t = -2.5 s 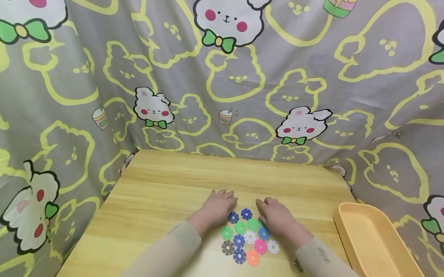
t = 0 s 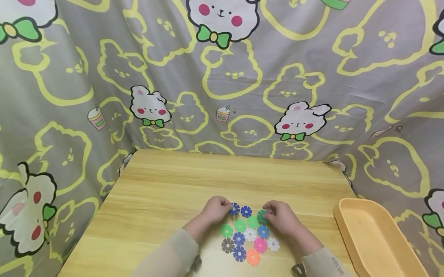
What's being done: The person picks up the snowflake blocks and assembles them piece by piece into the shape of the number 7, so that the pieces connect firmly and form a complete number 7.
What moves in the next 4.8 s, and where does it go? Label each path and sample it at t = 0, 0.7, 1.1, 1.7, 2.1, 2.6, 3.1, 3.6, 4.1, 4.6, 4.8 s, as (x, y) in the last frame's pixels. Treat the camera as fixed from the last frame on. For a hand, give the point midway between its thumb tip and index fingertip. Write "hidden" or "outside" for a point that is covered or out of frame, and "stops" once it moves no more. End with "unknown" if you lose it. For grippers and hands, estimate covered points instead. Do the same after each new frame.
dark blue snowflake block: (234, 209) (241, 209) (241, 209) (242, 208) (235, 202) (228, 197) stops
dark green snowflake block: (263, 217) (252, 208) (251, 209) (250, 208) (247, 204) (238, 199) stops
dark blue snowflake block: (246, 212) (246, 212) (246, 212) (246, 212) (246, 212) (246, 211) (248, 206) (249, 200) stops
left hand: (232, 210) (240, 209) (241, 210) (243, 207) (245, 205) (237, 200) (238, 201) (238, 200) (242, 201) stops
right hand: (264, 216) (255, 210) (254, 212) (253, 213) (248, 208) (247, 214) (251, 207) (254, 199) stops

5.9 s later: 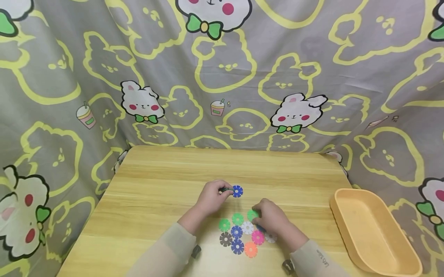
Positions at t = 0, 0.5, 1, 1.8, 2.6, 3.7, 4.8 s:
light green snowflake block: (253, 215) (252, 210) (248, 194) (247, 195) (243, 194) (233, 191) (238, 194)
light green snowflake block: (238, 219) (238, 219) (238, 219) (238, 219) (238, 219) (240, 219) (246, 194)
right hand: (253, 217) (254, 210) (253, 195) (250, 197) (246, 198) (240, 220) (250, 193)

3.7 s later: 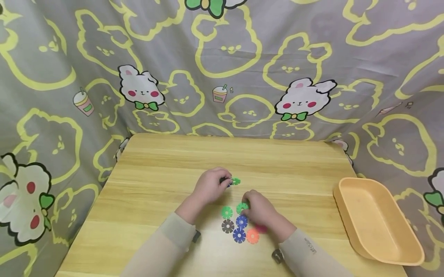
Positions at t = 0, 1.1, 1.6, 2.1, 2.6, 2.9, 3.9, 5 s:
light green snowflake block: (242, 209) (248, 184) (248, 185) (248, 185) (247, 185) (247, 186) (249, 186) (241, 181)
left hand: (231, 181) (238, 186) (240, 186) (239, 185) (239, 186) (240, 186) (243, 187) (239, 185)
right hand: (242, 210) (252, 183) (252, 184) (251, 184) (250, 184) (249, 185) (251, 184) (252, 208)

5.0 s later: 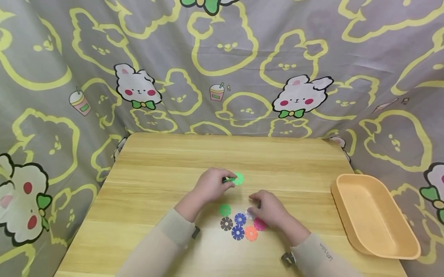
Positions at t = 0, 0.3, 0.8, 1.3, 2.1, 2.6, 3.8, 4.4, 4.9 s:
dark blue snowflake block: hidden hidden (217, 211) (227, 219) (221, 214) (233, 222) (237, 225) (227, 210) (224, 213)
dark green snowflake block: hidden hidden hidden (230, 209) (225, 207) (234, 212) (237, 214) (226, 201) (222, 204)
dark blue snowflake block: hidden hidden (229, 199) (232, 200) (230, 198) (236, 201) (237, 203) (223, 191) (221, 195)
light green snowflake block: (231, 179) (232, 182) (234, 190) (234, 191) (234, 190) (236, 194) (237, 195) (223, 184) (220, 188)
light green snowflake block: (238, 178) (238, 181) (240, 185) (239, 182) (239, 181) (239, 184) (239, 186) (219, 171) (218, 174)
white snowflake block: (251, 212) (251, 211) (252, 195) (251, 185) (251, 184) (249, 185) (247, 183) (230, 170) (228, 174)
light green snowflake block: (225, 209) (225, 209) (225, 209) (225, 209) (225, 209) (225, 209) (225, 209) (231, 204) (236, 199)
left hand: (237, 183) (237, 185) (237, 186) (235, 184) (235, 181) (237, 183) (246, 179) (232, 173) (230, 176)
right hand: (250, 205) (250, 213) (251, 196) (252, 187) (252, 186) (250, 188) (249, 186) (231, 209) (233, 203)

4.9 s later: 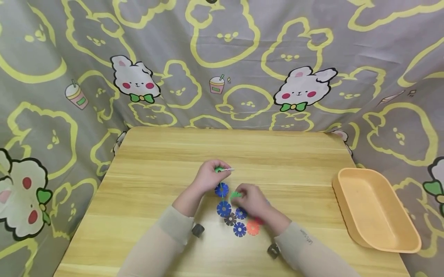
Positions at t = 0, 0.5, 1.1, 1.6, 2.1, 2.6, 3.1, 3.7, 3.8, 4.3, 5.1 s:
dark blue snowflake block: (224, 209) (227, 214) (227, 215) (227, 217) (222, 209) (221, 210) (220, 211) (222, 212) stops
dark green snowflake block: (223, 199) (226, 204) (228, 206) (227, 208) (222, 200) (221, 200) (220, 202) (222, 202) stops
dark blue snowflake block: (221, 190) (226, 194) (228, 196) (229, 198) (221, 190) (220, 190) (220, 192) (222, 192) stops
light green snowflake block: (219, 169) (225, 173) (230, 175) (232, 176) (221, 168) (220, 169) (220, 171) (223, 171) stops
white snowflake block: (228, 169) (235, 174) (237, 176) (239, 179) (227, 169) (226, 170) (227, 171) (230, 172) stops
light green snowflake block: (237, 195) (249, 175) (246, 177) (247, 179) (236, 170) (236, 170) (236, 172) (238, 173) stops
dark blue snowflake block: (241, 213) (241, 213) (241, 213) (241, 213) (241, 213) (242, 213) (245, 199) (252, 175) stops
left hand: (230, 171) (237, 176) (239, 179) (241, 179) (230, 171) (230, 172) (230, 174) (234, 174) (234, 175) (235, 175) (238, 176)
right hand: (234, 198) (251, 172) (249, 176) (250, 176) (240, 209) (242, 216) (248, 200) (257, 175) stops

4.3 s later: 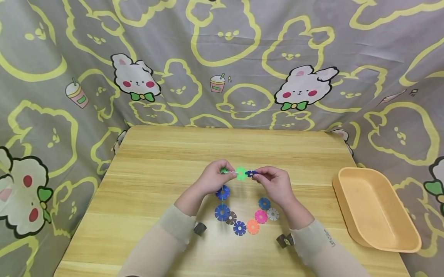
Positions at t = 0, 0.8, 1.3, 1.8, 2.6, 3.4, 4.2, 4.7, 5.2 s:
sky blue snowflake block: (264, 204) (264, 204) (264, 204) (264, 204) (264, 204) (264, 204) (266, 204) (264, 185) (259, 176)
right hand: (255, 175) (255, 175) (254, 177) (252, 178) (260, 186) (265, 203) (265, 202) (265, 185) (264, 177)

